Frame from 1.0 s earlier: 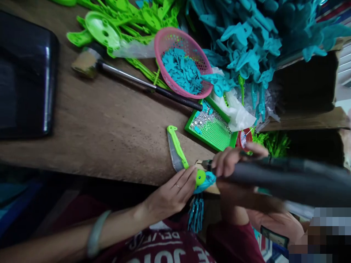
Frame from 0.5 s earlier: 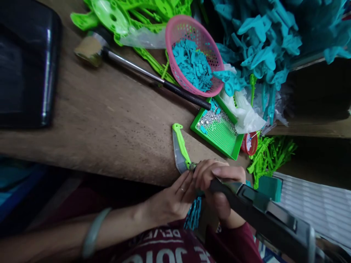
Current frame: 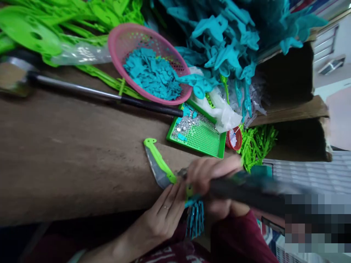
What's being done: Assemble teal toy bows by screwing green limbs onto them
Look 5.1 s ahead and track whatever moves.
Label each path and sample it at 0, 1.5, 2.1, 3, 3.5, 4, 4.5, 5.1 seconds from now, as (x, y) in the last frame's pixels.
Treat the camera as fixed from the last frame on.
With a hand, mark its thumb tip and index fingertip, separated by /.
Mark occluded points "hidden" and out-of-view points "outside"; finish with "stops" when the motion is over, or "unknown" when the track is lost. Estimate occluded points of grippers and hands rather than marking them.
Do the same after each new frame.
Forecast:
gray electric screwdriver: hidden hidden (298, 162) (322, 176) stops
teal toy bow body with green end: (196, 199) (218, 181) (234, 195) (238, 251) (213, 190) (230, 224) stops
left hand: (178, 208)/(189, 192) (186, 212)/(192, 193) (163, 206)/(181, 181) (179, 213)/(213, 217) (174, 184)/(188, 174) (251, 172)/(252, 172) (251, 170)/(248, 165) (231, 220)/(230, 209)

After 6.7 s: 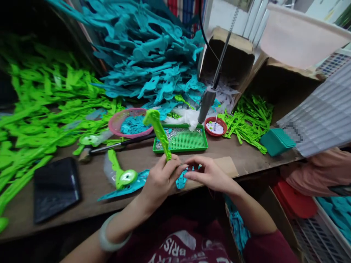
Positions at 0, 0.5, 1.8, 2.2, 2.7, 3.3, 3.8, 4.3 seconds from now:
green plastic bow limb: (160, 134) (191, 169) (170, 216) (172, 214) (172, 166) (169, 159) (169, 162) (184, 169)
left hand: (183, 165)/(182, 169) (190, 182)/(194, 165) (195, 209)/(186, 228) (199, 206)/(188, 223) (180, 175)/(183, 177) (175, 172)/(176, 179) (175, 172)/(178, 176) (189, 182)/(187, 196)
right hand: (183, 174)/(182, 171) (198, 171)/(195, 174) (189, 198)/(191, 206) (188, 197)/(184, 204) (206, 170)/(204, 175) (205, 159)/(207, 167) (191, 175)/(193, 177) (195, 174)/(195, 174)

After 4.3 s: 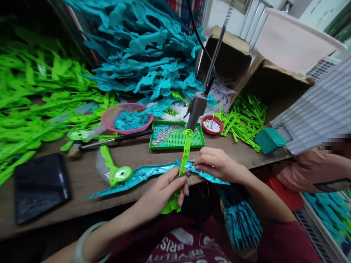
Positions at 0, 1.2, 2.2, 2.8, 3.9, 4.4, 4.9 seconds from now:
green plastic bow limb: (183, 164) (190, 163) (194, 165) (194, 167) hidden (224, 163) (223, 164)
left hand: (188, 176)/(186, 191) (190, 170)/(188, 183) (191, 173)/(192, 178) (193, 175)/(195, 182) (226, 164)/(223, 156) (210, 175)/(209, 176) (213, 173)/(214, 176)

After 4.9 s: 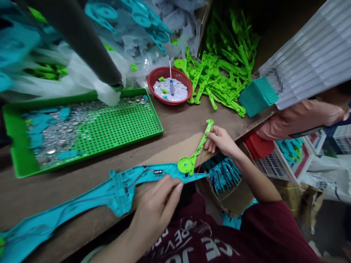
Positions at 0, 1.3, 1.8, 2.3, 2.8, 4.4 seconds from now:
teal toy bow body with green end: (120, 192) (116, 198) (115, 195) (115, 194) (116, 212) (116, 207)
left hand: (179, 187)/(183, 189) (173, 183)/(174, 180) (168, 175)/(166, 183) (164, 171)/(168, 177) (163, 177)/(160, 182) (167, 169)/(162, 178)
right hand: (204, 133)/(207, 134) (188, 160)/(194, 163) (188, 157)/(189, 161) (181, 177)/(179, 173) (181, 181)/(182, 178) (181, 180)/(183, 179)

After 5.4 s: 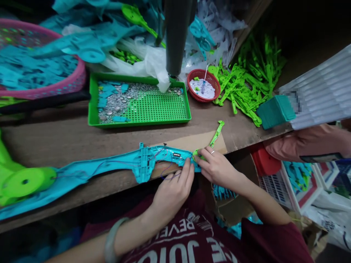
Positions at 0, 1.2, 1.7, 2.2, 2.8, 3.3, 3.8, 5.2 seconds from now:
teal toy bow body with green end: (143, 163) (142, 163) (142, 162) (141, 162) (141, 161) (142, 161) (132, 160) (131, 160)
green plastic bow limb: (212, 142) (213, 140) (213, 141) (211, 142) (211, 142) (211, 143) (212, 140) (202, 141)
left hand: (183, 178)/(192, 165) (184, 177)/(192, 166) (179, 171)/(184, 165) (178, 168)/(183, 166) (177, 167)/(182, 167) (179, 166)/(184, 158) (175, 155)/(180, 141) (175, 168)/(183, 162)
right hand: (200, 165)/(194, 158) (184, 153)/(184, 157) (189, 157)/(187, 159) (190, 161)/(186, 162) (188, 162)/(185, 161) (193, 165)/(187, 164) (185, 163)/(189, 161) unknown

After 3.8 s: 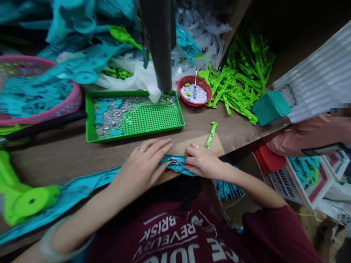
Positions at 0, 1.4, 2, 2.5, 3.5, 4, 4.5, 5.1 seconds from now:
teal toy bow body with green end: (129, 172) (128, 173) (136, 170) (134, 173) stops
green plastic bow limb: (208, 142) (198, 145) (202, 139) (200, 140) stops
translucent plastic blade insert: hidden hidden (239, 124) (235, 134) (212, 143) (211, 142) (219, 143) (211, 143)
left hand: (170, 162)/(174, 148) (172, 174)/(180, 168) (205, 157)/(202, 144) (200, 153)/(199, 146) (201, 152)/(199, 150) (201, 151)/(198, 152) (199, 152)/(198, 153) (200, 152)/(200, 150)

